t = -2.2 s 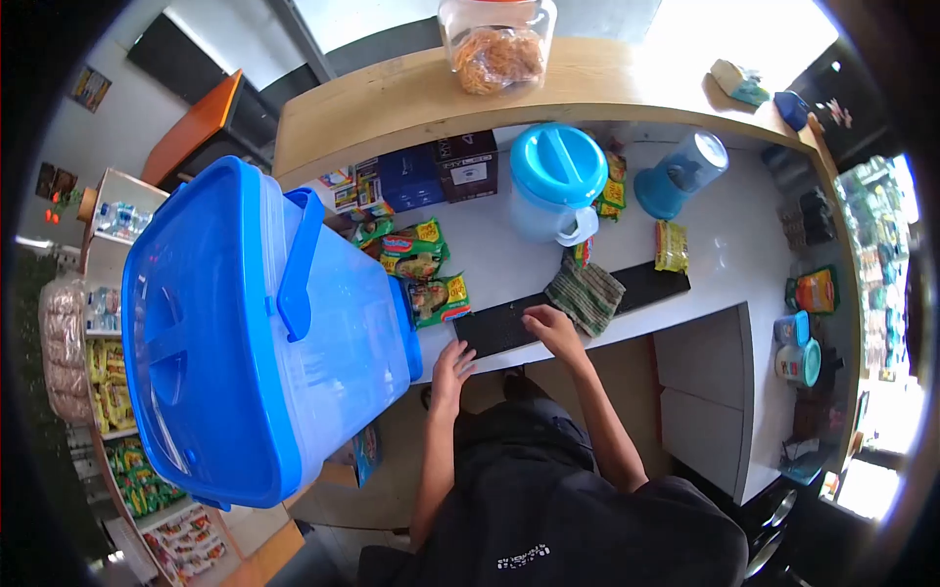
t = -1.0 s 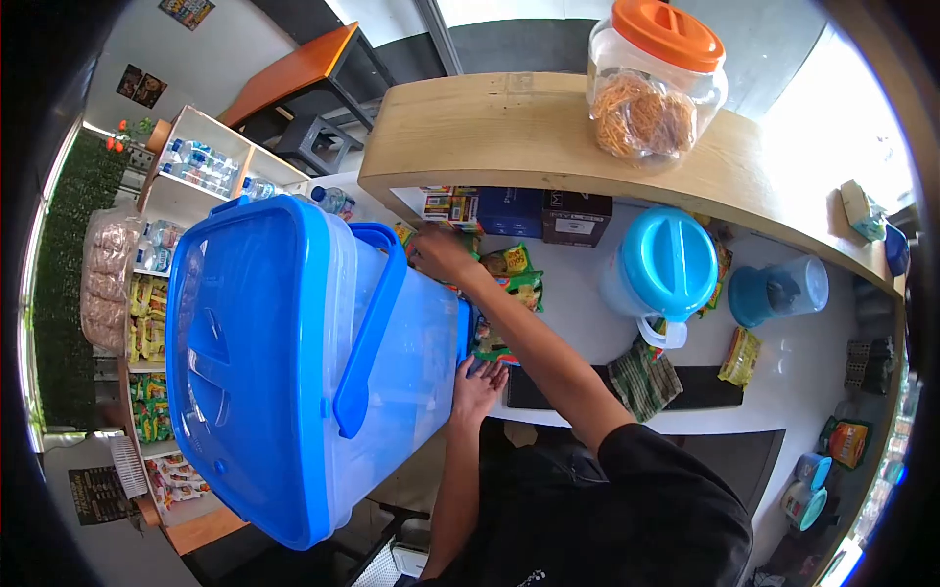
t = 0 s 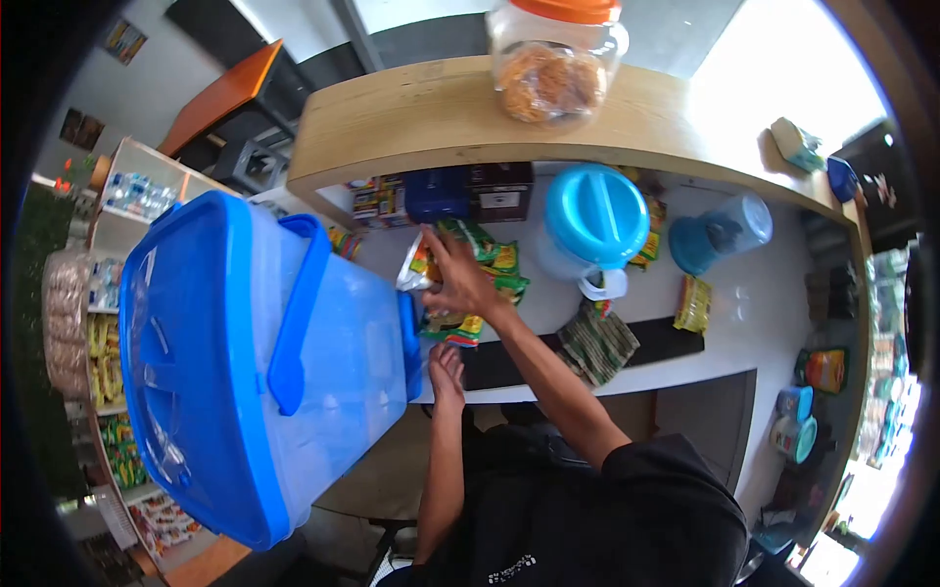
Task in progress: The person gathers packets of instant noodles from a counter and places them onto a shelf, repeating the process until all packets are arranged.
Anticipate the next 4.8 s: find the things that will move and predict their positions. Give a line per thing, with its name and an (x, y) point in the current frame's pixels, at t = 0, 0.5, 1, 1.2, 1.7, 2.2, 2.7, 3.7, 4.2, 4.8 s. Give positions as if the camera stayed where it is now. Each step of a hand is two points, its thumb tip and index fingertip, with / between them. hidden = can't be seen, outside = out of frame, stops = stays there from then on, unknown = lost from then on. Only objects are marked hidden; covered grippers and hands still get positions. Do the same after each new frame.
white and orange noodle packet: (420, 266) (476, 338) (478, 345) (479, 356) (444, 425) (337, 493) (241, 482) (215, 451) (213, 451) hidden
yellow noodle packet: (693, 304) (693, 304) (689, 300) (641, 339) (473, 412) (338, 482) (247, 467) (235, 447) (238, 451) (209, 447)
left hand: (434, 346)/(444, 344) (474, 356)/(478, 342) (478, 363)/(481, 351) (480, 374)/(480, 360) (456, 442)/(450, 418) (346, 506)/(352, 485) (250, 494)/(252, 477) (199, 431)/(203, 424) (221, 451)/(219, 445) (204, 467)/(201, 457)
right hand: (427, 291)/(431, 225) (561, 364)/(551, 369) (675, 308)/(703, 294) (631, 346)/(649, 336) (469, 431)/(469, 401) (345, 506)/(336, 469) (251, 487)/(243, 460) (236, 454)/(235, 444) (236, 456)/(237, 446) (219, 449)/(217, 425)

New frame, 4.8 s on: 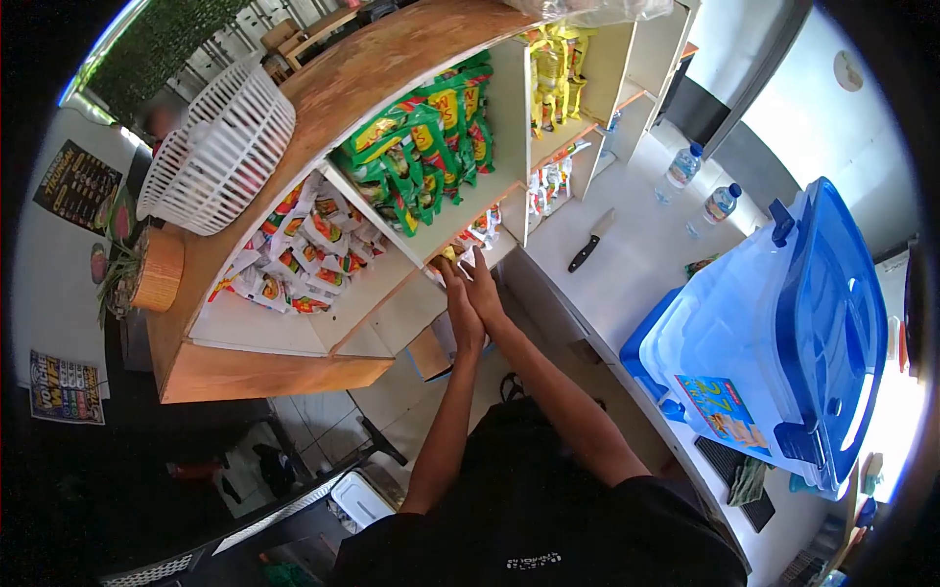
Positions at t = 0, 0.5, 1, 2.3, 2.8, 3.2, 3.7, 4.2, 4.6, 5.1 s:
yellow noodle packet: (448, 255) (447, 258) (426, 248) hidden hidden hidden hidden hidden hidden hidden
green noodle packet: (769, 452) (769, 452) (769, 452) (769, 452) (769, 452) (769, 452) (762, 455) (749, 480) (679, 474) (564, 504)
bunch of green noodle packets: (809, 446) (809, 446) (809, 446) (809, 446) (809, 446) (806, 439) (798, 482) (774, 505) (749, 520) (626, 548)
left hand: (457, 277)/(438, 255) (453, 276)/(440, 259) (448, 268)/(431, 248) (755, 482)/(752, 478) (791, 479)/(791, 469) (782, 473)/(784, 454) (777, 478)/(772, 473) (766, 503)/(761, 491) (695, 516)/(684, 496) (585, 547)/(572, 528)
right hand: (450, 268)/(472, 245) (456, 277)/(462, 252) (618, 405)/(610, 394) (767, 510)/(760, 503) (816, 446)/(805, 441) (804, 438)/(799, 433) (799, 487)/(794, 477) (779, 513)/(770, 495) (748, 531)/(744, 504) (628, 560)/(625, 530)

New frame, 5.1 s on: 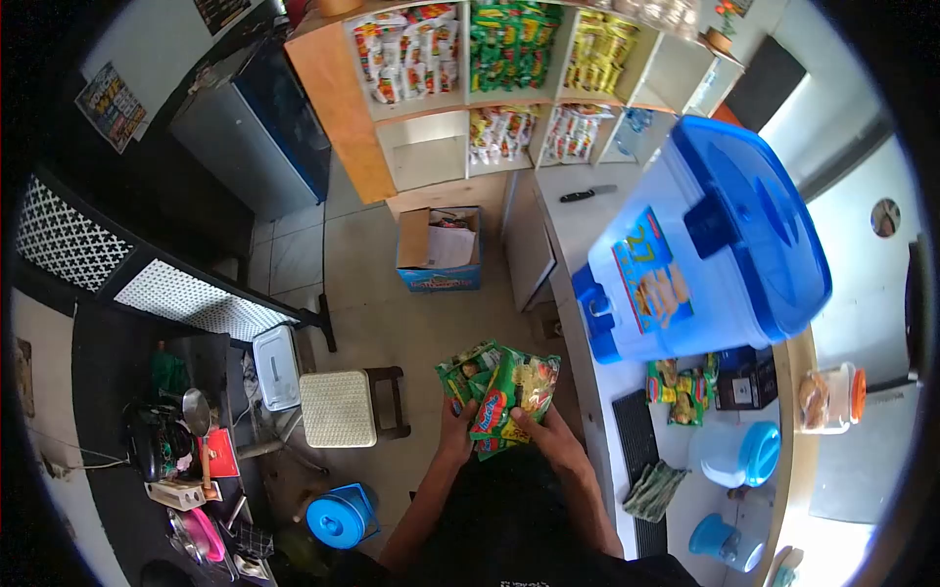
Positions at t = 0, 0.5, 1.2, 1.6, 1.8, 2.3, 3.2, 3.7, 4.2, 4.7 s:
green noodle packet: (467, 374) (429, 285) (411, 207) (412, 198) (413, 198) (414, 182) (439, 170) (441, 173) hidden hidden
bunch of green noodle packets: (515, 396) (476, 271) (434, 136) hidden hidden hidden hidden hidden (449, 143) (449, 143)
left hand: (470, 399)/(466, 383) (433, 289)/(425, 286) (411, 190)/(398, 192) (413, 181)/(401, 184) (414, 181)/(402, 184) (421, 165)/(401, 165) (435, 159)/(428, 147) (428, 157)/(422, 149) (429, 157)/(420, 152) (440, 206)/(439, 205)
right hand: (513, 414)/(520, 393) (481, 292)/(488, 263) (438, 157)/(448, 128) (439, 166)/(443, 149) (439, 163)/(445, 146) (441, 167)/(446, 148) (436, 167)/(463, 162) (441, 159)/(455, 155) (445, 171)/(452, 173) (488, 202)/(489, 208)

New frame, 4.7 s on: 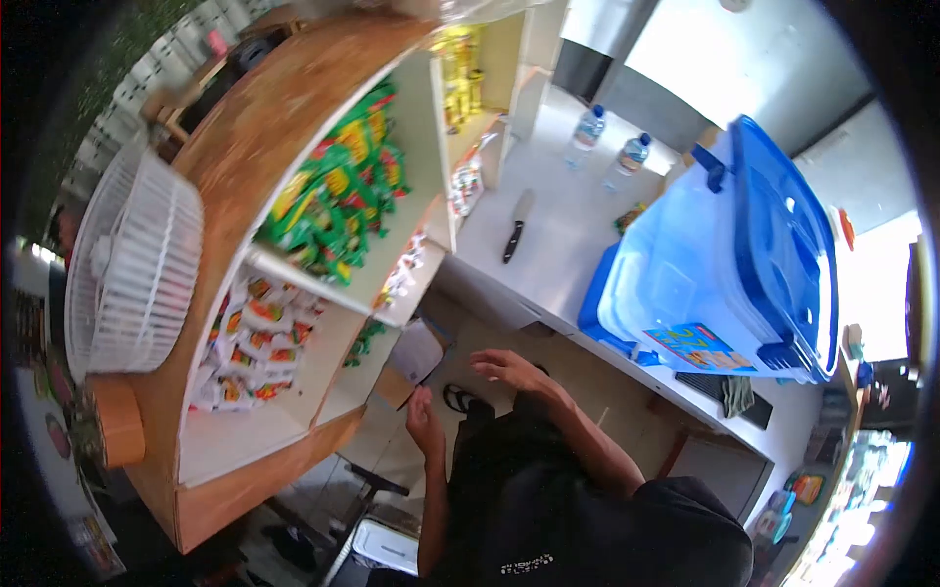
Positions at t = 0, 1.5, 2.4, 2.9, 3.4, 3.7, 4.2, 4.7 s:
green noodle packet: hidden (718, 277) (728, 317) (721, 331) (705, 325) stops
left hand: (427, 397)/(417, 387) (695, 365)/(685, 361) (685, 327)/(679, 329) (692, 327)/(681, 321) (713, 331)/(682, 316) (720, 337)/(688, 316) (715, 335)/(684, 315) (710, 332)/(684, 309)
right hand: (478, 367)/(472, 358) (715, 286)/(731, 276) (722, 338)/(740, 314) (717, 347)/(734, 330) (711, 346)/(720, 324) (722, 322)/(721, 311) (721, 314)/(730, 308) (712, 342)/(734, 319)

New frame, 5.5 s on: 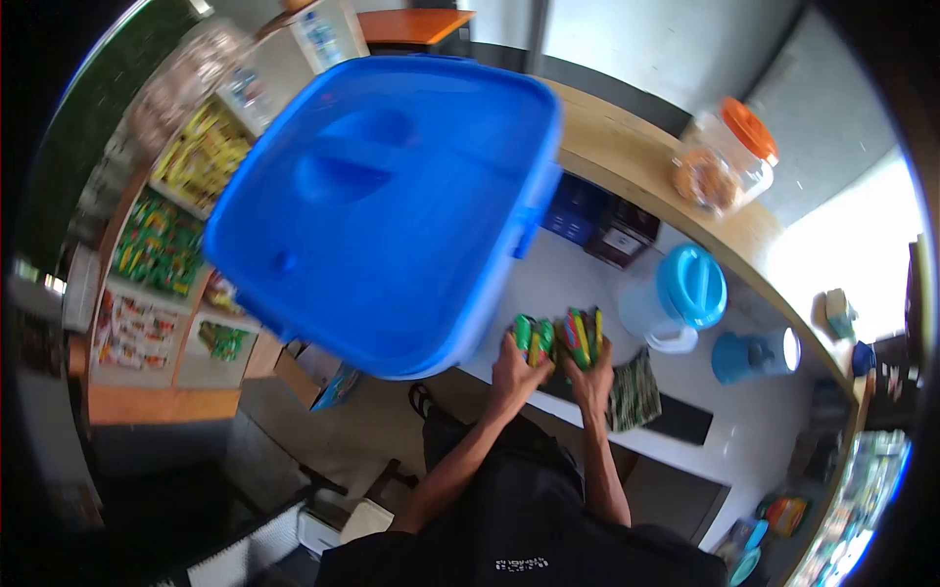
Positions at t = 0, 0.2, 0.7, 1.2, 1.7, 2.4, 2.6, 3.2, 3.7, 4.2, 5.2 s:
green noodle packet: (523, 335) (507, 371) (342, 433) (226, 461) (225, 458) (219, 437) (224, 444) (221, 446) (230, 450) (229, 449) (189, 353)
green noodle packet: (542, 340) (523, 365) (371, 428) hidden hidden hidden hidden hidden hidden hidden hidden
green noodle packet: (577, 339) (571, 362) (428, 423) (231, 375) hidden hidden hidden hidden hidden hidden hidden
green noodle packet: (593, 333) (575, 358) (375, 419) hidden hidden hidden hidden hidden hidden hidden hidden
left hand: (548, 359)/(517, 331) (522, 384)/(492, 352) (367, 446)/(346, 419) (243, 463)/(236, 460) (236, 462)/(233, 461) (230, 441)/(228, 442) (234, 448)/(234, 450) (231, 449)/(232, 451) (239, 454)/(239, 453) (238, 452)/(240, 453) (198, 344)/(193, 345)
right hand: (571, 357)/(599, 335) (567, 384)/(585, 359) (425, 432)/(419, 410) (220, 386)/(222, 359) (201, 371)/(197, 356) (207, 370)/(201, 361) (209, 372)/(203, 363) (209, 368)/(203, 359) (208, 367)/(202, 357) (210, 368)/(202, 358) (205, 351)/(212, 332)

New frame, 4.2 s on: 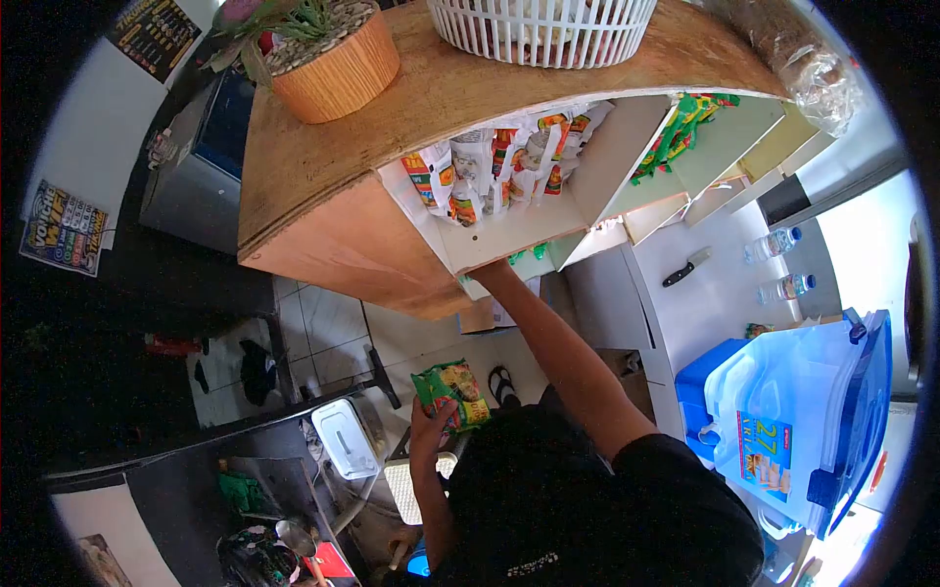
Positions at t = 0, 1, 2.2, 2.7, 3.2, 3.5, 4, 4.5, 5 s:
green noodle packet: (451, 396) (521, 258) (522, 255) hidden hidden hidden hidden hidden hidden
green noodle packet: hidden hidden hidden hidden hidden hidden hidden (798, 371) (786, 397)
left hand: (455, 402)/(438, 391) (537, 253)/(507, 234) (521, 227)/(515, 219) (513, 318)/(511, 307) (524, 372)/(518, 367) (651, 430)/(649, 422) (683, 449)/(677, 445) (651, 452)/(642, 446) (639, 475)/(635, 461)
right hand: (451, 247)/(450, 229) (543, 272)/(550, 247) (532, 243)/(537, 228) (596, 337)/(586, 334) (675, 463)/(670, 457) (703, 480)/(700, 471) (740, 476)/(734, 470) (787, 387)/(793, 375) (758, 352)/(761, 340)

